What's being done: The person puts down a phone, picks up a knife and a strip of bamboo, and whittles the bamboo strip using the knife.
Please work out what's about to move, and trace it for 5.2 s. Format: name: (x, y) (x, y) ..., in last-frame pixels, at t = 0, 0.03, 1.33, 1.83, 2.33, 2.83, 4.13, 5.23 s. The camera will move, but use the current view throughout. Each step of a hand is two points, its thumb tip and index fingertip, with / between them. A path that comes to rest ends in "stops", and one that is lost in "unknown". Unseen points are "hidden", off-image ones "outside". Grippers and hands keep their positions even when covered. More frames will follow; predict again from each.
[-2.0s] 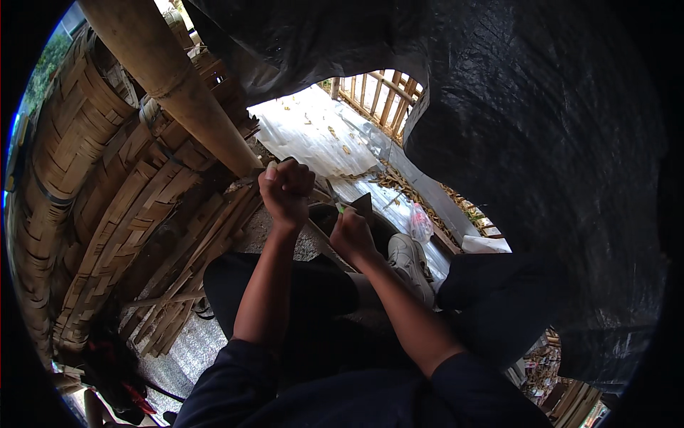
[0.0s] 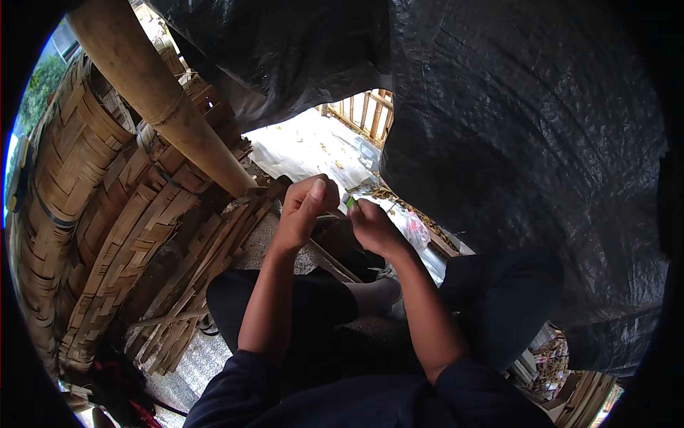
green-handled knife: (349, 201) (348, 200) (334, 224) (327, 229) (309, 225) (315, 220) (312, 213) (344, 220)
thin bamboo strip: (338, 212) (338, 212) (317, 209) (309, 213) (302, 215) (306, 216) (304, 206) (296, 201)
left hand: (315, 182)/(323, 208) (314, 181)/(322, 207) (267, 179)/(287, 207) (249, 183)/(269, 208) (237, 189)/(257, 211) (243, 188)/(262, 212) (242, 184)/(265, 207) (238, 177)/(261, 199)
right hand: (352, 208)/(354, 217) (351, 208)/(354, 217) (334, 234)/(337, 236) (323, 240)/(330, 240) (314, 242)/(317, 240) (315, 229)/(320, 233) (313, 224)/(319, 224) (338, 224)/(343, 226)

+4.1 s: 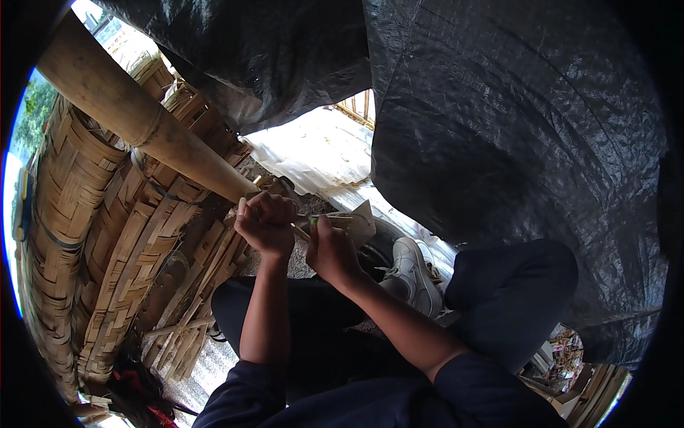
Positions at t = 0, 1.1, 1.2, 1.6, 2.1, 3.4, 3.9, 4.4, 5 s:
green-handled knife: (314, 219) (348, 223) (347, 225) (350, 225) (358, 231) (315, 208) (324, 216) (338, 211) (364, 231)
thin bamboo strip: (301, 218) (293, 213) (301, 216) (293, 211) (295, 212) (289, 209) (286, 210) (288, 209) (300, 208)
left hand: (235, 201)/(262, 221) (231, 193)/(258, 212) (236, 194)/(263, 214) (231, 190)/(257, 210) (233, 188)/(257, 209) (225, 188)/(249, 207) (219, 189)/(244, 208) (221, 186)/(244, 206) (230, 182)/(255, 203)
right hand: (315, 231)/(322, 231) (343, 227)/(348, 229) (342, 229)/(346, 230) (347, 232)/(351, 230) (353, 236)/(356, 231) (320, 221)/(325, 217) (331, 225)/(336, 221) (341, 221)/(346, 215) (367, 239)/(370, 236)

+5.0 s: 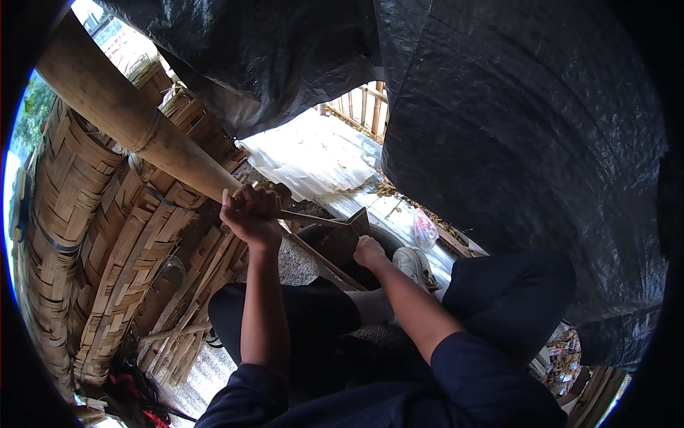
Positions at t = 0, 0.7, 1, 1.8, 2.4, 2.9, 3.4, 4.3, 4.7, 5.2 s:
green-handled knife: (357, 238) (356, 240) (359, 238) (363, 232) (348, 214) (313, 236) (327, 262) (324, 241) stops
thin bamboo strip: (292, 216) (299, 221) (290, 223) (308, 227) (314, 226) (309, 245) (311, 250) (302, 246) stops
left hand: (222, 190)/(247, 212) (234, 194)/(259, 219) (204, 209)/(238, 235) (249, 196)/(273, 225) (255, 205)/(279, 226) (255, 239)/(280, 248) (261, 247)/(278, 267) (235, 244)/(256, 266) (234, 240)/(254, 261) (247, 237)/(261, 259)
right hand: (360, 246)/(363, 243) (359, 249)/(362, 245) (361, 249)/(364, 245) (360, 234)/(364, 237) (351, 217)/(346, 226) (317, 246)/(322, 251) (328, 272)/(334, 272) (325, 252)/(331, 252) stops

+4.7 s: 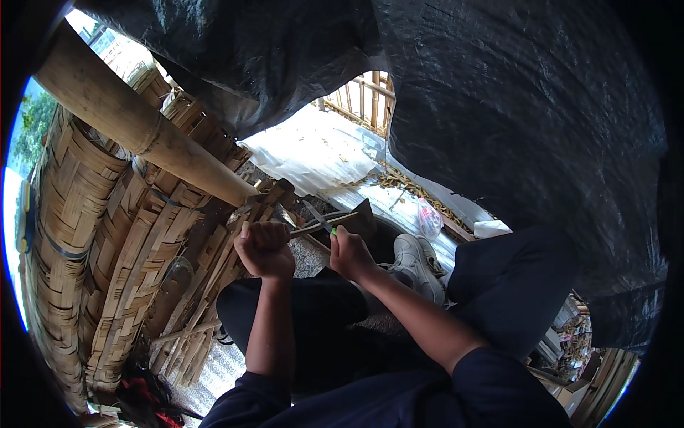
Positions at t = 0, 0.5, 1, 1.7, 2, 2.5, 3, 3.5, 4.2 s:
green-handled knife: (332, 230) (334, 231) (339, 236) (311, 225) (305, 228) (318, 226) (310, 222) (304, 225) (340, 220)
left hand: (238, 230)/(258, 250) (250, 225)/(266, 248) (250, 225)/(267, 246) (245, 218)/(263, 241) (247, 224)/(264, 245) (260, 225)/(276, 248) (251, 226)/(268, 244) (243, 222)/(260, 237) (246, 220)/(265, 238)
right hand: (330, 239)/(335, 239) (334, 239)/(340, 242) (334, 238)/(341, 245) (319, 225)/(322, 252) (310, 227)/(316, 255) (326, 224)/(331, 246) (319, 220)/(325, 245) (315, 222)/(325, 250) (339, 219)/(342, 241)

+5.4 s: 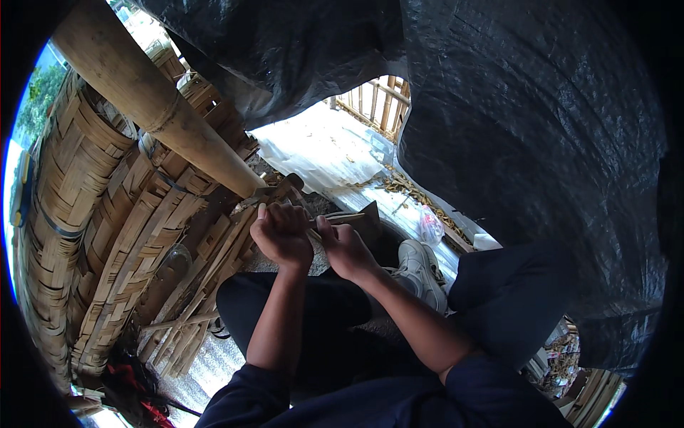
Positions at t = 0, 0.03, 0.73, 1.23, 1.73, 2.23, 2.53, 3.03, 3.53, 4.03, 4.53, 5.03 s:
green-handled knife: (315, 219) (316, 219) (360, 224) (334, 214) (320, 213) (303, 211) (346, 212) (347, 215) (350, 211) (350, 210) (358, 221) (361, 222)
thin bamboo strip: (314, 223) (315, 222) (327, 220) (319, 214) (316, 212) (314, 209) (321, 207) stops
left hand: (260, 209)/(276, 230) (261, 208)/(278, 229) (260, 203)/(277, 226) (230, 197)/(246, 218) unknown
right hand: (330, 218)/(330, 245) (330, 217)/(330, 244) (357, 223)/(358, 244) (333, 212)/(336, 234) (324, 213)/(324, 236) (313, 213)/(311, 239) (347, 212)/(348, 233) (347, 216)/(345, 232) (350, 209)/(352, 229) (348, 209)/(351, 226) (353, 221)/(354, 228) (356, 221)/(357, 231)

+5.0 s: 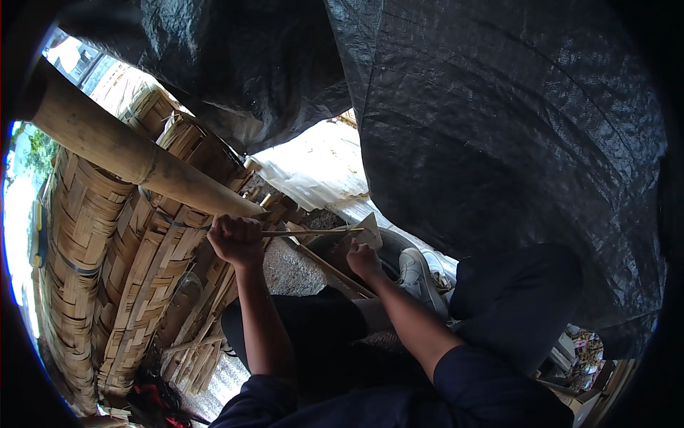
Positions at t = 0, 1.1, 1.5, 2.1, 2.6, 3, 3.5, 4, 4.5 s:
green-handled knife: (353, 240) (330, 227) (357, 238) (302, 228) (295, 228) (323, 232) (304, 229) (310, 226) (314, 231)
thin bamboo strip: (294, 233) (289, 230) (290, 229) (284, 230) (280, 232) (278, 231) (276, 231) (282, 228) (282, 229)
right hand: (347, 239)/(351, 248) (331, 226)/(336, 243) (352, 233)/(355, 244) (308, 227)/(314, 245) (301, 228)/(311, 248) (323, 229)/(331, 244) (310, 225)/(318, 242) (317, 226)/(324, 242) (316, 228)/(325, 245)

